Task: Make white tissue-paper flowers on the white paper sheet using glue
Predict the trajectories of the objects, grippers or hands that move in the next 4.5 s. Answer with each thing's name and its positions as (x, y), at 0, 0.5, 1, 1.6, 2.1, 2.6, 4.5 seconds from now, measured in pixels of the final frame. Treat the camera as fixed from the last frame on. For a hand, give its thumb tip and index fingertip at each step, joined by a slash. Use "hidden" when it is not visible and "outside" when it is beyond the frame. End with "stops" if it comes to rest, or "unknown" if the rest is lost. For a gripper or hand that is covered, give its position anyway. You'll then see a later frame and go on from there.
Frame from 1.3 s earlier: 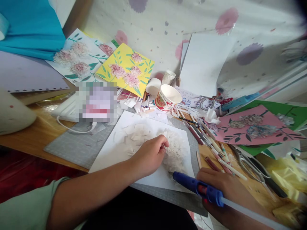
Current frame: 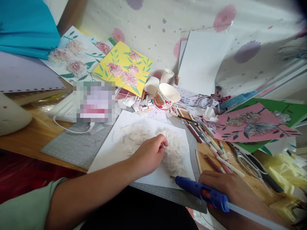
blue hot glue gun: (207, 194) (200, 185) (208, 187) (299, 198) (265, 178) (296, 188) (296, 188)
white paper sheet with tissue flower: (145, 151) (145, 151) (145, 151) (145, 151) (145, 151) (145, 151) (205, 167)
pile of white tissue scraps: (133, 137) (133, 137) (133, 137) (133, 137) (133, 137) (133, 137) (149, 119)
left hand: (162, 149)/(167, 149) (162, 149)/(166, 148) (161, 148)/(166, 147) (136, 177)/(149, 172) unknown
right hand: (207, 198)/(208, 201) (207, 194)/(204, 194) (211, 193)/(210, 193) (261, 185)/(255, 183) (248, 174)/(252, 177) (196, 199)/(198, 188) (223, 112)/(220, 113)

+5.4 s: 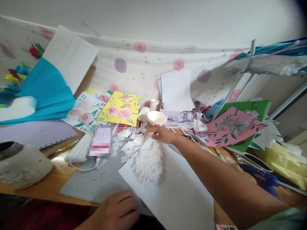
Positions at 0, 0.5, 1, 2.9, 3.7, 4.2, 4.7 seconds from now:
white paper sheet with tissue flower: (168, 185) (168, 178) (168, 178) (172, 175) (172, 175) (168, 179) (174, 183)
wooden craft stick: hidden hidden hidden (217, 138) (182, 140) (188, 142) (171, 137)
left hand: (134, 212)/(136, 220) (138, 198)/(143, 191) unknown
right hand: (149, 136)/(148, 133) outside/(189, 214) (211, 228)/(197, 209) (214, 146)/(214, 148) (180, 142)/(176, 136) (180, 155)/(183, 150) (169, 153)/(167, 143)

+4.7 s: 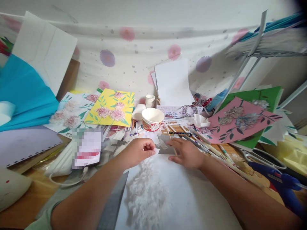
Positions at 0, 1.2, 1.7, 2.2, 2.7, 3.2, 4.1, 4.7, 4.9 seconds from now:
white paper sheet with tissue flower: (175, 195) (172, 185) stops
wooden craft stick: (170, 137) (171, 138) (168, 141) (165, 143) (173, 140) (173, 140) (174, 139) (167, 148) (163, 151)
left hand: (155, 152)/(155, 154) (154, 154)/(154, 158) (156, 156)/(156, 159) (154, 155)/(154, 158) (128, 165)/(134, 161) (136, 151)/(136, 153) (137, 149)/(135, 150) (152, 156)/(153, 158) (150, 155)/(152, 157)
right hand: (168, 157)/(166, 145) (172, 133)/(170, 137) (166, 137)/(167, 143) (162, 139)/(162, 143) (174, 132)/(173, 136) (173, 132)/(173, 137) (176, 132)/(174, 135) (167, 146)/(168, 152) (162, 150)/(164, 157)

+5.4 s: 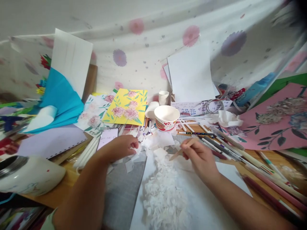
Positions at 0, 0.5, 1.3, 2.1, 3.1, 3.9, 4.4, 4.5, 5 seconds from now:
wooden craft stick: (178, 153) (190, 146) (189, 146) (196, 140) (197, 140) (183, 147) (197, 139) (197, 139) (197, 142)
left hand: (134, 151)/(136, 150) (133, 151)/(133, 153) (125, 155)/(129, 154) (169, 151)/(163, 153) (173, 159)/(174, 162) (172, 160)/(173, 162) (169, 149)/(171, 148) (172, 151)/(172, 149) (173, 158)/(171, 158)
right hand: (182, 145)/(183, 153) (190, 140)/(188, 145) (190, 140)/(188, 145) (200, 136)/(197, 139) (198, 133)/(196, 139) (179, 141)/(179, 146) (196, 129)/(194, 129) (197, 129)/(194, 128) (197, 130)/(193, 136)

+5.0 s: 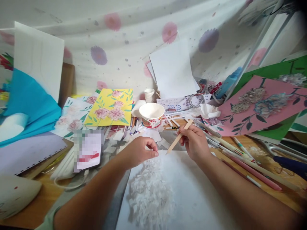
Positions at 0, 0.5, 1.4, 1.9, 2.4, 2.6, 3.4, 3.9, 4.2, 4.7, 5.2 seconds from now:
wooden craft stick: (180, 136) (172, 143) (180, 135) (180, 132) (181, 133) (177, 140) (170, 147) (169, 146) (172, 147) (177, 142) (174, 141)
left hand: (158, 154)/(157, 155) (156, 160)/(157, 161) (154, 157)/(158, 158) (161, 144)/(164, 144) (160, 148)/(161, 151) (159, 156)/(161, 162) (153, 171)/(158, 174) (154, 170)/(158, 176) (154, 170)/(157, 177) (148, 156)/(152, 158) (141, 153)/(145, 156)
right hand: (179, 125)/(177, 130) (171, 138)/(172, 144) (180, 125)/(177, 130) (179, 124)/(178, 124) (178, 125)/(176, 126) (172, 131)/(173, 136) (166, 142)/(170, 144) (166, 143)/(169, 145) (170, 142)/(173, 144) (175, 130)/(175, 138) (172, 134)/(174, 139)

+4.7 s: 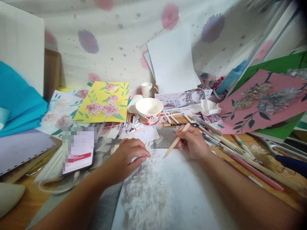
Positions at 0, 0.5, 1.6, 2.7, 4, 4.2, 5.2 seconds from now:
white paper sheet with tissue flower: (174, 192) (174, 192) (173, 206) (177, 185) (175, 178) (177, 178) (184, 179)
wooden craft stick: (177, 141) (173, 140) (193, 160) hidden (223, 150) (218, 149) (210, 145)
left hand: (145, 156)/(150, 159) (137, 153)/(142, 156) (118, 139)/(123, 141) (150, 168)/(156, 156) (189, 214)/(194, 208) unknown
right hand: (174, 128)/(175, 137) (172, 133)/(173, 138) (183, 160)/(185, 160) unknown

